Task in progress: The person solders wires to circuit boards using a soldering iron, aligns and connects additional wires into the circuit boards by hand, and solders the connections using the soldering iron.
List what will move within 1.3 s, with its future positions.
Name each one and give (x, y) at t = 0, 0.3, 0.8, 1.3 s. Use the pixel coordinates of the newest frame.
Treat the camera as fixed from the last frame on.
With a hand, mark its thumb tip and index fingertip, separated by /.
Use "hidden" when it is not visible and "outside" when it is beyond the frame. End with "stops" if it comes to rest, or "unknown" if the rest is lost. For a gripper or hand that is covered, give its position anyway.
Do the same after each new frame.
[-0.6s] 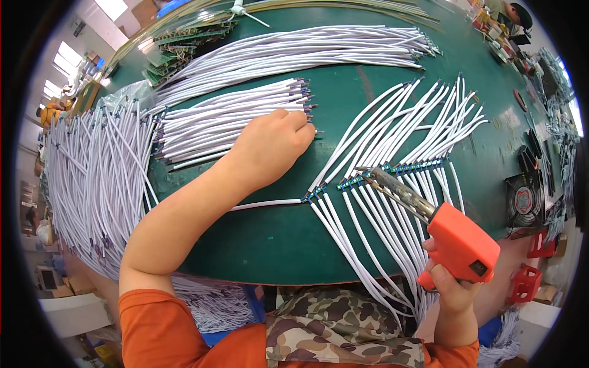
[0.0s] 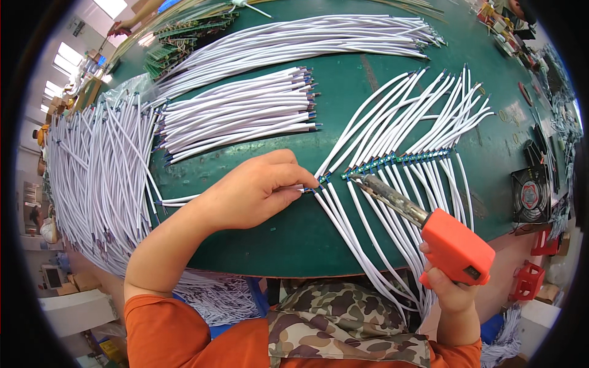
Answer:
short white wire: (199, 196) (208, 194) (229, 188) (221, 196)
left hand: (296, 195)/(315, 185) (303, 195)/(309, 178) (319, 170)/(311, 158) (301, 186)/(305, 177)

